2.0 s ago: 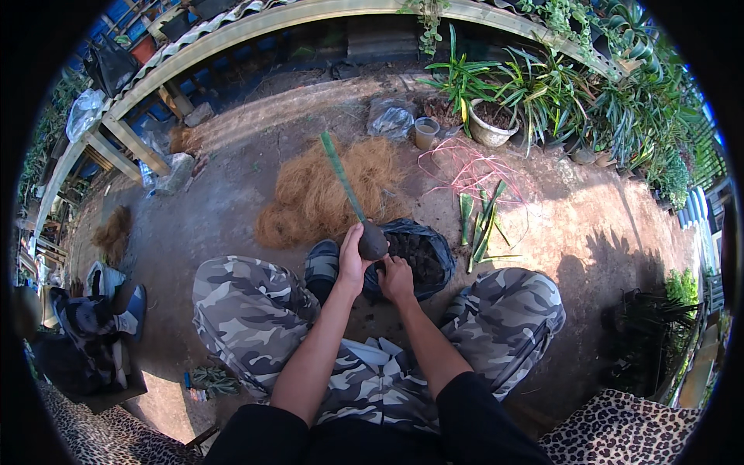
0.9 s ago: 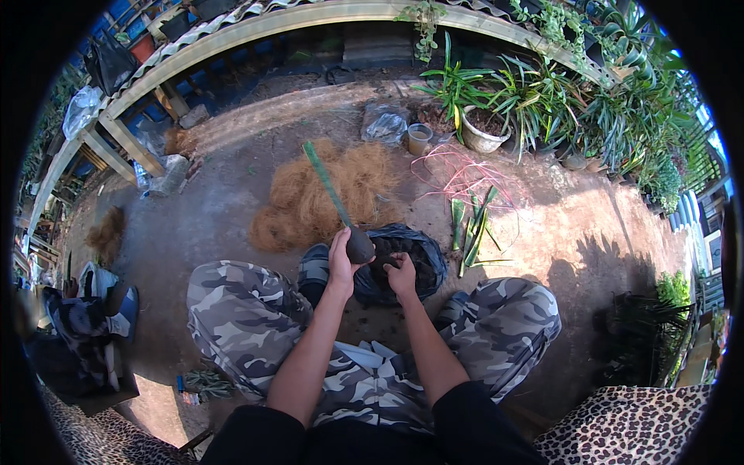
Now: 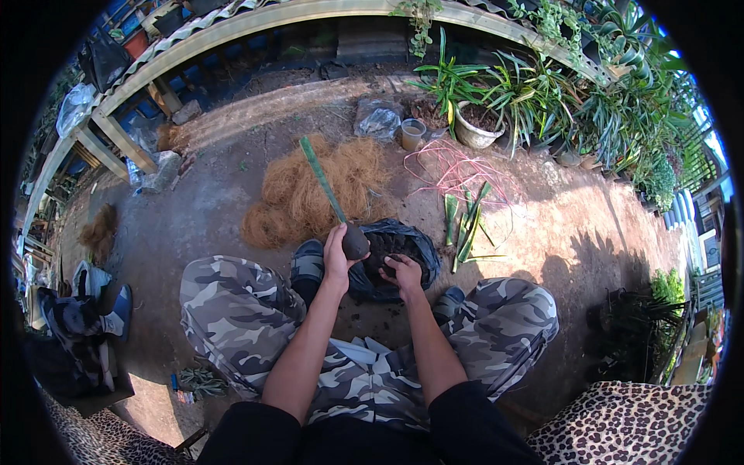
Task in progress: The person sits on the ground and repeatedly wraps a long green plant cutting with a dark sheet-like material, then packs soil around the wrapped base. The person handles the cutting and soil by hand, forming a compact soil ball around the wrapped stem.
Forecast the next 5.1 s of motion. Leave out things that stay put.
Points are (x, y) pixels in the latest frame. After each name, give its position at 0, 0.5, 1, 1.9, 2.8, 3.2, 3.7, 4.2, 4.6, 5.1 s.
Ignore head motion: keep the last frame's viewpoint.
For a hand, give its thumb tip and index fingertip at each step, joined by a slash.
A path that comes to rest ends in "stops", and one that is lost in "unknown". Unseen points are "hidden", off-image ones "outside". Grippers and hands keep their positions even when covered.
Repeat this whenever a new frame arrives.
green leaf cutting with soil ball: (353, 241) (351, 239) (351, 239) (351, 238) (351, 242) (353, 238) (358, 242) (366, 243) (365, 243) (390, 245)
handful of dark soil: (387, 267) (390, 264) (388, 265) (389, 256) (394, 250) (394, 246) (393, 248) (389, 241) hidden hidden
left hand: (341, 225)/(352, 225) (333, 224)/(353, 223) (333, 224)/(353, 223) (335, 224)/(353, 224) (334, 227)/(353, 227) (336, 224)/(355, 223) (344, 227)/(365, 229) (353, 230)/(370, 231) (360, 230)/(373, 228) (387, 247)/(391, 240)
right hand: (387, 257)/(387, 258) (394, 252)/(389, 251) (389, 256)/(383, 250) (390, 250)/(386, 248) (390, 252)/(388, 242) (386, 250)/(389, 241) (391, 242)/(391, 239) (399, 229)/(394, 226) (377, 241)/(373, 225) (406, 230)/(392, 232)

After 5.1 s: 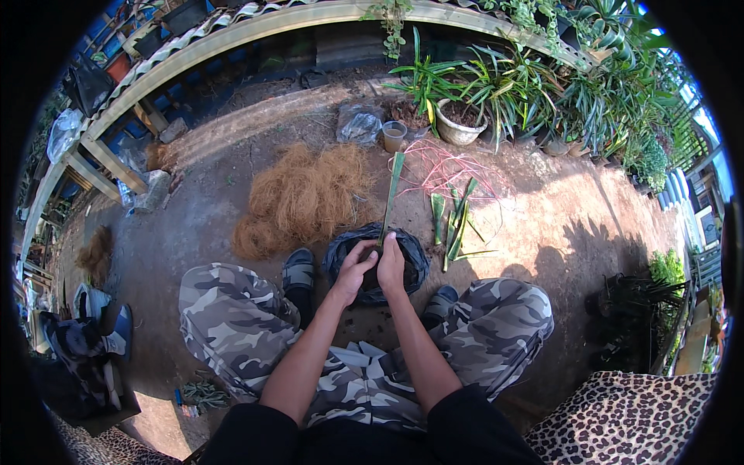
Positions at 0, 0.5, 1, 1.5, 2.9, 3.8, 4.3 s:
green leaf cutting with soil ball: (379, 250) (374, 256) (359, 249) (363, 251) (366, 256) (380, 248) (383, 250)
left hand: (375, 252)/(379, 245) (364, 242)/(375, 241) (345, 232)/(362, 237) (354, 233)/(367, 237) (355, 245)/(370, 238) (370, 246)/(373, 231) (375, 250)/(376, 231)
right hand: (393, 234)/(381, 236) (392, 231)/(379, 232) (358, 257)/(367, 234) (367, 252)/(369, 234) (375, 247)/(367, 238) (388, 238)/(380, 226) (388, 237)/(379, 229)

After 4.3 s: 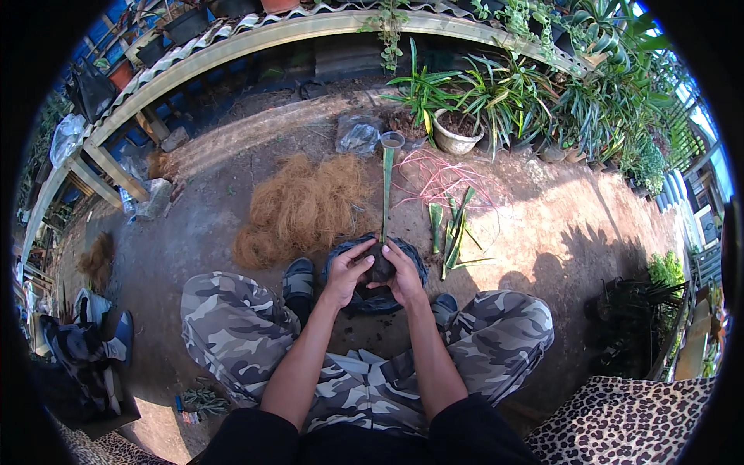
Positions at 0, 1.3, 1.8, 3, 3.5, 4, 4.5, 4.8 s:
green leaf cutting with soil ball: (381, 259) (370, 248) (373, 251) (371, 258) (371, 261) (373, 260) (386, 259) (384, 259)
left hand: (374, 260)/(374, 241) (369, 259)/(366, 237) (367, 259)/(367, 238) (358, 251)/(366, 240) (361, 252)/(366, 243) (362, 253)/(366, 243) (379, 269)/(377, 244) (381, 270)/(376, 245)
right hand: (386, 247)/(378, 239) (372, 262)/(376, 235) (378, 261)/(376, 238) (380, 255)/(375, 241) (378, 256)/(373, 243) (375, 255)/(374, 242) (399, 246)/(382, 246) (396, 246)/(379, 245)

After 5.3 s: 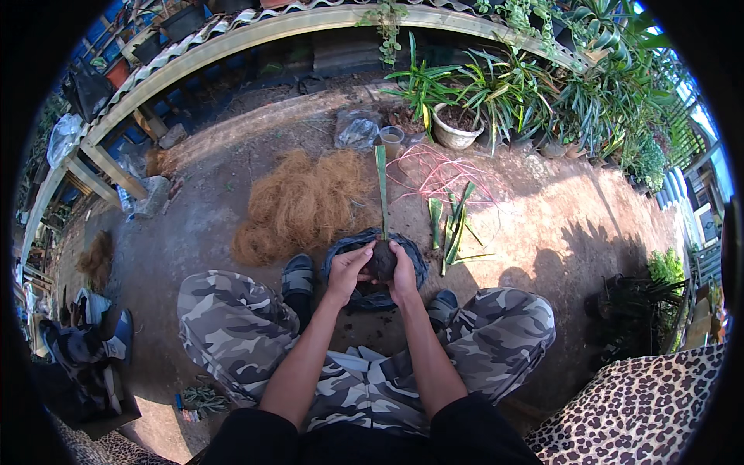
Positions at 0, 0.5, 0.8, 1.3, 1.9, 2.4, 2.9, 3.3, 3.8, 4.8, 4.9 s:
green leaf cutting with soil ball: (382, 257) (378, 260) (374, 260) (383, 257) (383, 256) (374, 248) (359, 266) (366, 274) (371, 275) (365, 271) (365, 271)
left hand: (375, 257)/(373, 242) (367, 251)/(369, 249) (365, 251)/(365, 249) (374, 262)/(374, 243) (376, 267)/(374, 242) (366, 259)/(366, 239) (358, 242)/(358, 237) (364, 243)/(369, 241) (370, 244)/(381, 253) (354, 235)/(366, 245) (356, 235)/(364, 245)
right hand: (393, 244)/(377, 242) (389, 247)/(372, 242) (382, 249)/(370, 243) (392, 244)/(376, 239) (394, 241)/(376, 240) (380, 255)/(381, 233) (358, 275)/(360, 240) (396, 245)/(370, 250) (417, 255)/(394, 240) (395, 259)/(399, 237) (404, 252)/(388, 245)

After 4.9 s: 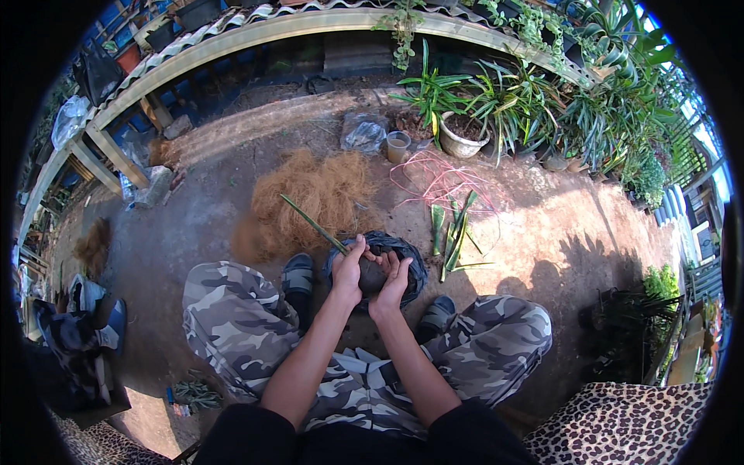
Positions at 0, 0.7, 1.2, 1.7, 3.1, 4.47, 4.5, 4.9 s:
left hand: (362, 238)/(369, 248) (355, 236)/(359, 258) (372, 236)/(382, 247) (372, 240)/(377, 261) (365, 239)/(371, 255) (320, 239)/(355, 234) (320, 241)/(356, 236) (338, 254)/(370, 248)
right hand: (408, 257)/(392, 249) (406, 256)/(379, 258) (410, 258)/(408, 234) (412, 259)/(378, 256) (409, 258)/(388, 249) (358, 271)/(364, 260) (359, 268)/(367, 257) (365, 259)/(368, 258)

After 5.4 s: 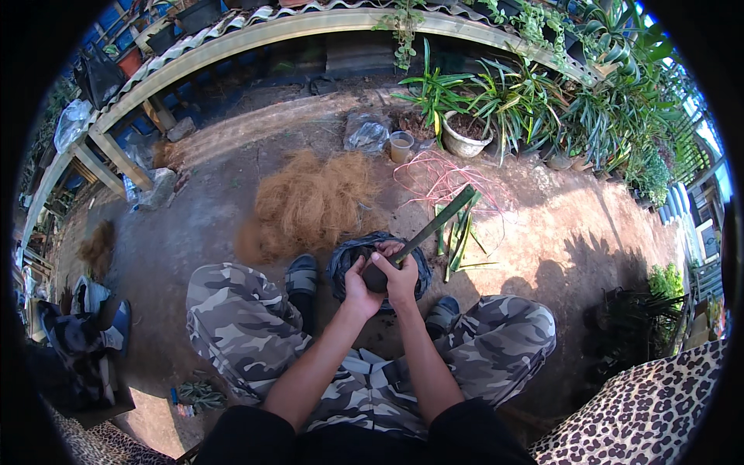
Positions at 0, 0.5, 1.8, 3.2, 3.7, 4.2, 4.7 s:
left hand: (355, 256)/(380, 250) (345, 252)/(371, 247) (349, 260)/(376, 256) (342, 256)/(370, 248) (344, 261)/(372, 253) (343, 251)/(378, 248) (337, 250)/(367, 245)
right hand: (376, 254)/(381, 251) (374, 252)/(376, 253) (378, 255)/(377, 261) (360, 263)/(374, 255) (364, 256)/(370, 259) (365, 260)/(370, 253) (369, 252)/(372, 250)

